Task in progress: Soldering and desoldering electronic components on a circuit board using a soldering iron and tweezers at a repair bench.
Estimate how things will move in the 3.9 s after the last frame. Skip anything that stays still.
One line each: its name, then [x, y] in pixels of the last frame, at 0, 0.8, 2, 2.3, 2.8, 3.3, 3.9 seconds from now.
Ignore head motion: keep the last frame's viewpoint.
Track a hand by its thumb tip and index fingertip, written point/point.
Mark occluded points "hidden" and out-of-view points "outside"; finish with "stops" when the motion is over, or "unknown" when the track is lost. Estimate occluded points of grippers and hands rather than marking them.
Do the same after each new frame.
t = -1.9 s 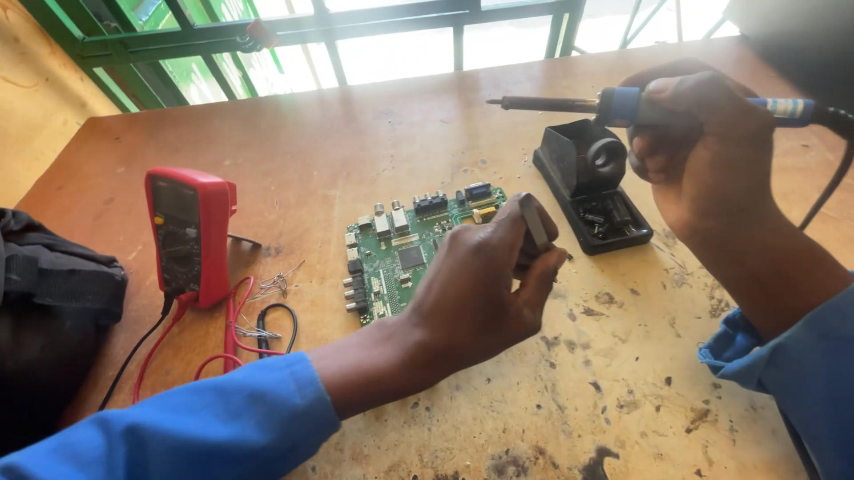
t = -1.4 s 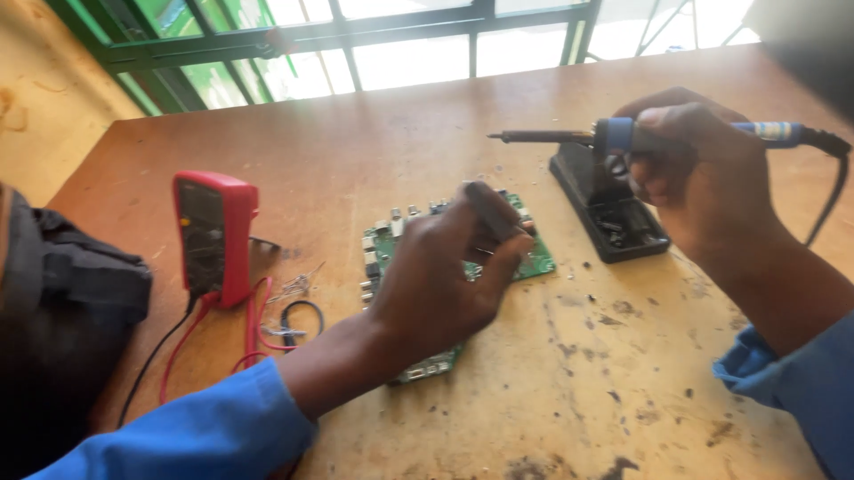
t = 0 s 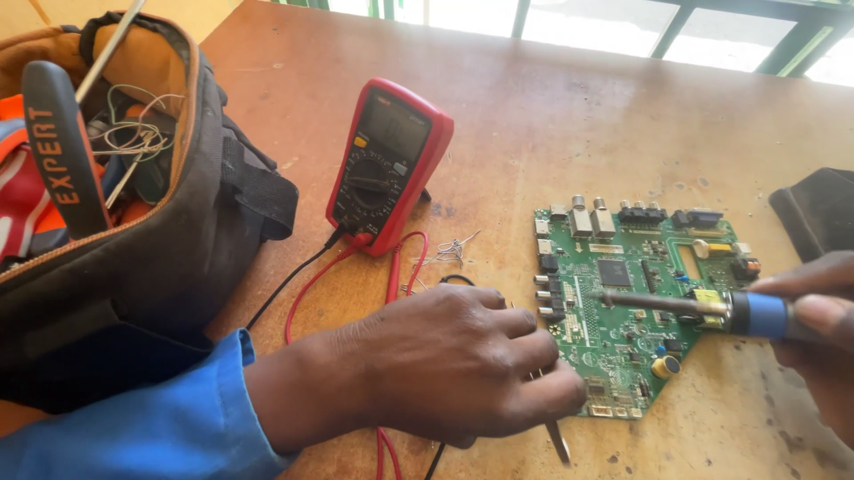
blue-handled soldering iron: [761, 316] [747, 335] [749, 337] [747, 342] [752, 337] stops
metal tweezers: [547, 416] [528, 391] stops
tangled solder wire: [447, 251] [447, 251] hidden hidden hidden hidden [494, 195]
left hand: [541, 379]/[545, 379] [553, 362]/[492, 364] [479, 239]/[466, 241] [473, 261]/[468, 253] [435, 265]/[475, 248] [494, 233]/[534, 222] [475, 192]/[512, 187]
right hand: [792, 303]/[758, 297] [786, 318]/[744, 311] [790, 318]/[744, 317] [790, 322]/[746, 323] [785, 315]/[748, 317] stops

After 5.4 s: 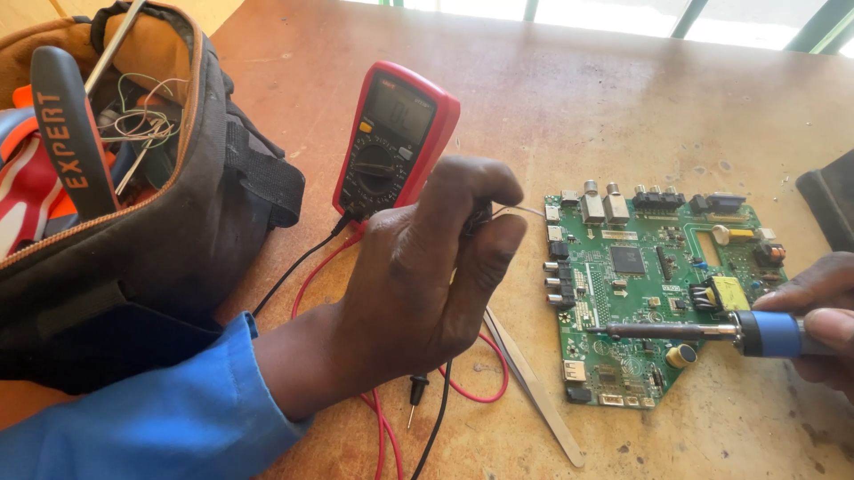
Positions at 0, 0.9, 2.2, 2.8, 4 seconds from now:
blue-handled soldering iron: [770, 333] [780, 209] [729, 273] [721, 269] [742, 273]
tangled solder wire: [496, 212] hidden [616, 356] [618, 372] [627, 404]
left hand: [510, 224]/[508, 204] [577, 333]/[601, 291] [612, 372]/[590, 368] [619, 394]/[608, 398] [616, 416]/[573, 426]
right hand: [805, 308]/[767, 310] [821, 288]/[808, 232] [661, 368]/[764, 314] [680, 453]/[756, 325] [739, 415]/[750, 345]

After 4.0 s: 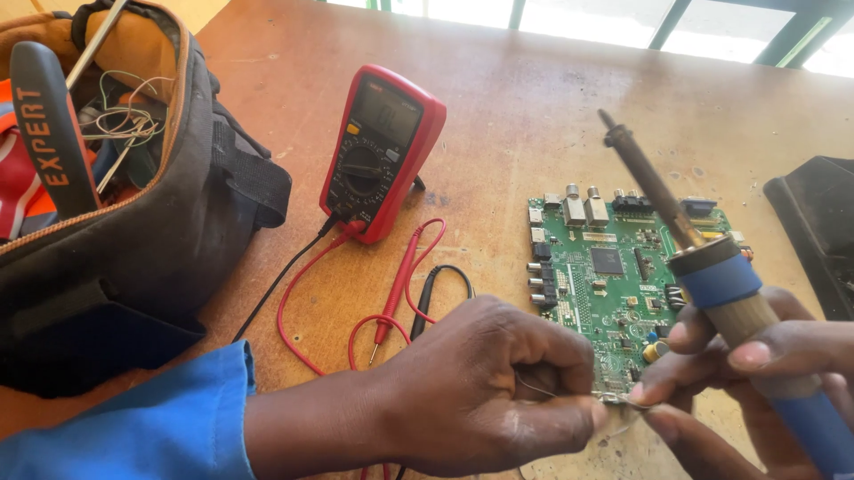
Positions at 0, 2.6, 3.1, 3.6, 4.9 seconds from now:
blue-handled soldering iron: [718, 277] hidden hidden [725, 313] [724, 313]
left hand: [601, 417]/[560, 427] [528, 304]/[537, 306] [504, 315]/[533, 312] [501, 323]/[534, 314] [511, 316]/[534, 311]

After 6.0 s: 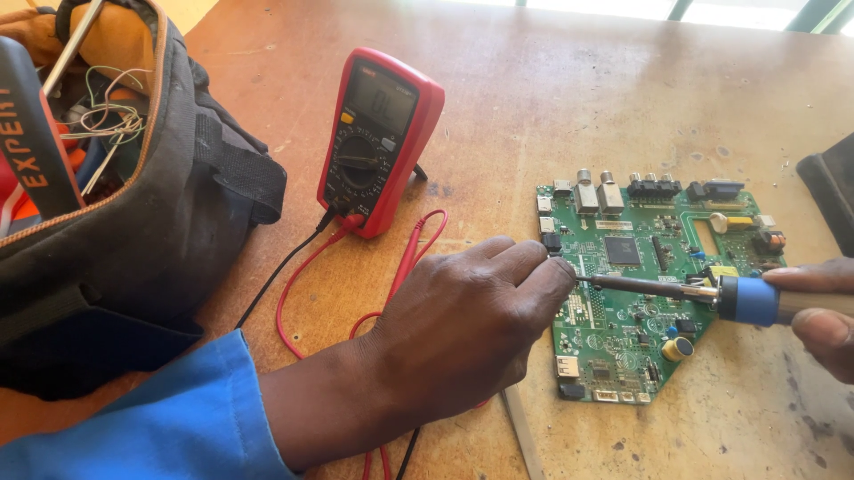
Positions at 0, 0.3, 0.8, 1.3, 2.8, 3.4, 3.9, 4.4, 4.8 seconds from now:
blue-handled soldering iron: [749, 300] [748, 300] [762, 265] [707, 254] [705, 256] [705, 256] [715, 245] [724, 246] [727, 248]
left hand: [512, 310]/[536, 304] [509, 314]/[537, 304] [528, 288]/[539, 285] [505, 250]/[529, 246] [499, 252]/[526, 242] [501, 251]/[528, 244] [504, 259]/[530, 244] stops
right hand: [798, 311]/[771, 279] [798, 308]/[766, 283] [821, 283]/[790, 252] [759, 266]/[740, 245] [758, 269]/[738, 245] [756, 269]/[736, 244] [765, 266]/[740, 235] [772, 257]/[745, 233] [777, 259]/[752, 233]

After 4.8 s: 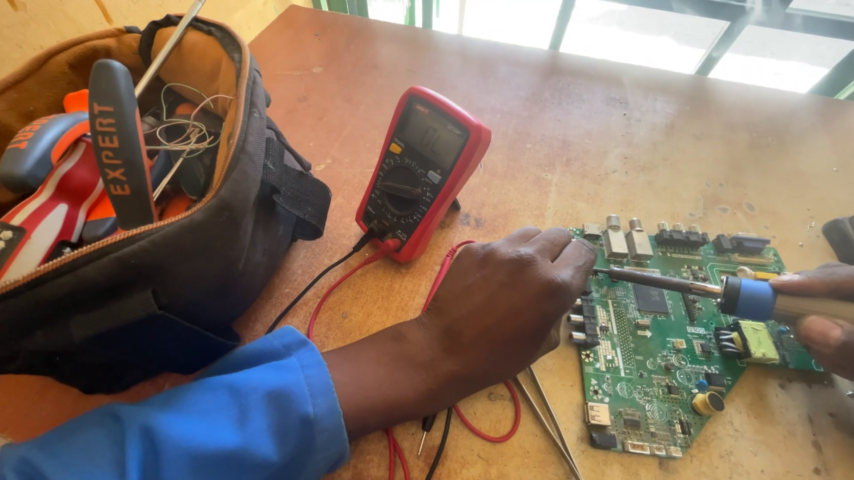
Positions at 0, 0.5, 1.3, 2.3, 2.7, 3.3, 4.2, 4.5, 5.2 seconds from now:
blue-handled soldering iron: [749, 299] [752, 299] [765, 295] [765, 338] stops
metal tweezers: [542, 407] [542, 407] [542, 407] [646, 335] [637, 302] [609, 299] [646, 303] [645, 316] [650, 307]
left hand: [538, 294]/[562, 283] [542, 288]/[564, 283] [549, 280]/[589, 253] [611, 340]/[629, 332] [630, 324]/[634, 306] [620, 330]/[591, 317] [674, 340]/[617, 313] [678, 347]/[636, 309] [664, 329]/[616, 327]
right hand: [800, 315]/[774, 286] [803, 289]/[763, 279] [822, 319]/[791, 287] [825, 351]/[795, 325] [823, 360]/[794, 330] [821, 381]/[788, 335] [823, 368]/[790, 333] stops

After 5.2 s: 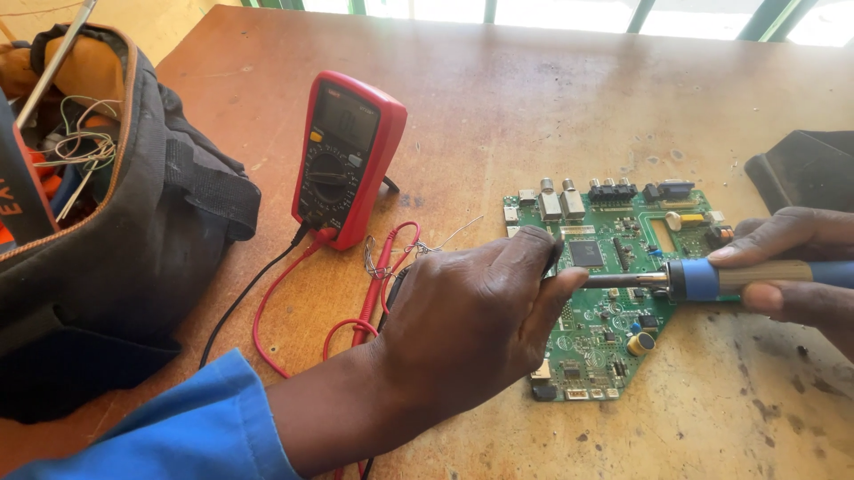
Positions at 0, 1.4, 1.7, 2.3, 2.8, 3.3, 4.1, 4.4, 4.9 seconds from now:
blue-handled soldering iron: [694, 280] [705, 273] [708, 271] [694, 261] [690, 259] [688, 271] stops
metal tweezers: [552, 256] [531, 265] [530, 265] [528, 236] stops
left hand: [576, 277]/[535, 282] [516, 274]/[517, 270] [520, 274]/[521, 264] [518, 241]/[527, 235] [516, 240]/[519, 233] stops
right hand: [744, 296]/[715, 270] [740, 284]/[722, 253] [745, 280]/[726, 253] [730, 273]/[720, 255] [729, 269]/[718, 249] [722, 289]/[715, 266] [728, 279]/[712, 262] stops

